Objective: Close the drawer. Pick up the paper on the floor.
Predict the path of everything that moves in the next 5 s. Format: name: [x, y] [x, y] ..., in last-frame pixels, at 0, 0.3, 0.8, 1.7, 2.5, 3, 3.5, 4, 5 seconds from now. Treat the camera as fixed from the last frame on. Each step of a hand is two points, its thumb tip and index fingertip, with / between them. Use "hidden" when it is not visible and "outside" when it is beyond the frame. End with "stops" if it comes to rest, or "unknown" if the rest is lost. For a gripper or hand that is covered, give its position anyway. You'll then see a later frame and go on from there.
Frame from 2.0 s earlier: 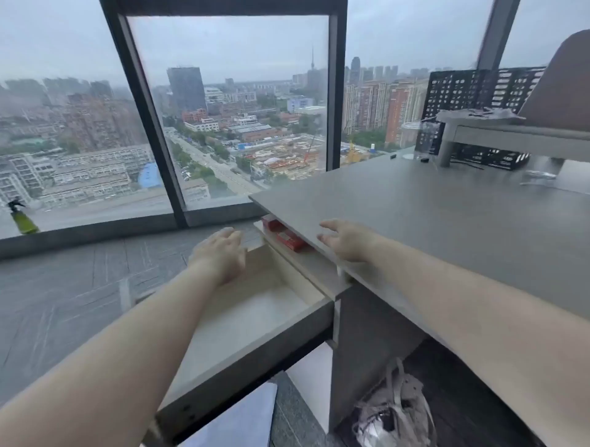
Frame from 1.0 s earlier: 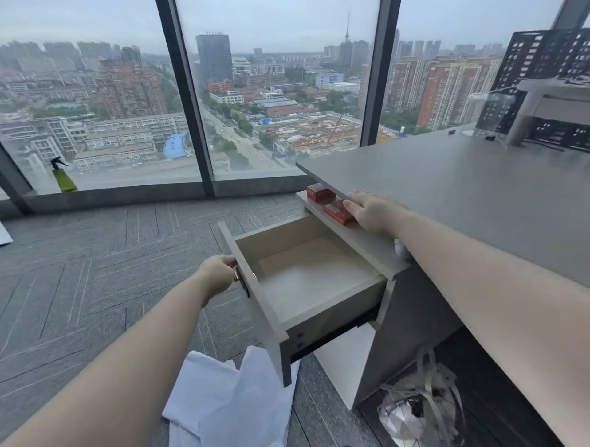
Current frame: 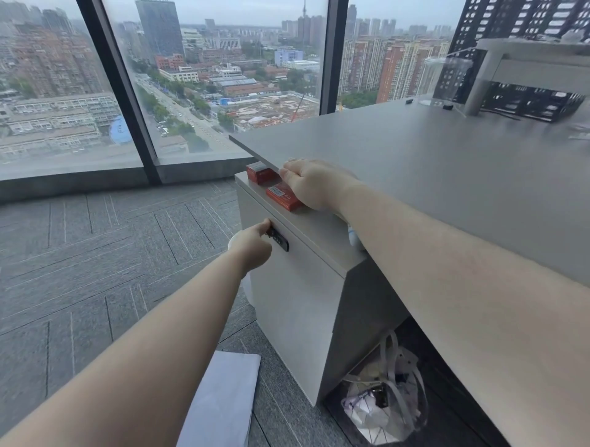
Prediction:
stack of white paper sheets: [221, 404] [221, 404] [221, 404] [221, 404] [221, 404] [221, 404] [221, 404] [187, 446] outside
left hand: [253, 249]/[265, 217] [267, 236]/[265, 223] [257, 237]/[261, 242] [263, 229]/[261, 238] [171, 279]/[168, 269] [148, 399]/[140, 390] outside outside outside
right hand: [281, 167]/[283, 171] [280, 166]/[283, 171] [276, 166]/[284, 181] [279, 175]/[285, 173] [225, 259]/[233, 249] [213, 377]/[222, 365] [215, 424]/[237, 391] [238, 411]/[256, 403] [202, 431]/[227, 406]

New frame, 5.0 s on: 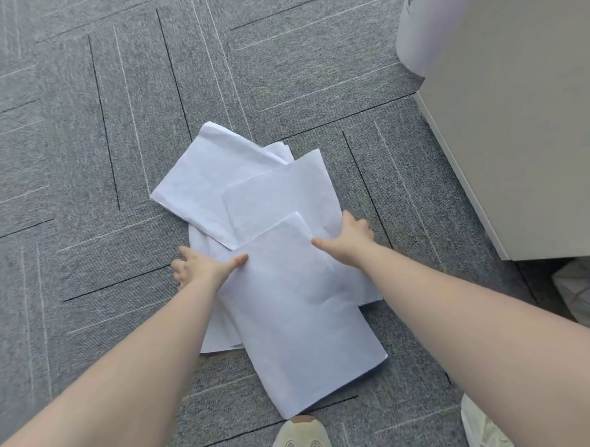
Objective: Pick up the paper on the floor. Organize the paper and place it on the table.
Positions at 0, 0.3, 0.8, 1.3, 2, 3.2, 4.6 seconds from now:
stack of white paper sheets: [275, 258] [290, 259] [292, 190] outside hidden hidden hidden
left hand: [244, 254]/[178, 249] [269, 248]/[252, 234] [271, 213]/[268, 206] outside unknown
right hand: [312, 237]/[346, 214] [313, 249]/[339, 225] [333, 221]/[338, 208] outside unknown

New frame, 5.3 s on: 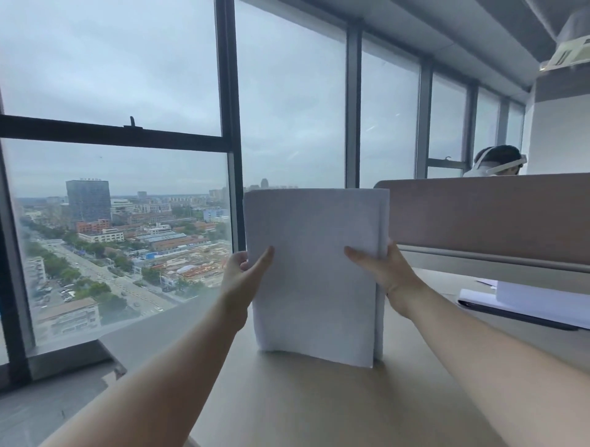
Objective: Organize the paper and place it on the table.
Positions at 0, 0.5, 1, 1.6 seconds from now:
stack of white paper sheets: [315, 274] [318, 270] [317, 276] [338, 318]
left hand: [274, 247]/[266, 255] [281, 277]/[285, 278] [272, 285]/[273, 293] [277, 322]/[284, 324]
right hand: [343, 247]/[353, 234] [341, 272]/[357, 257] [337, 295]/[336, 290] [357, 324]/[356, 325]

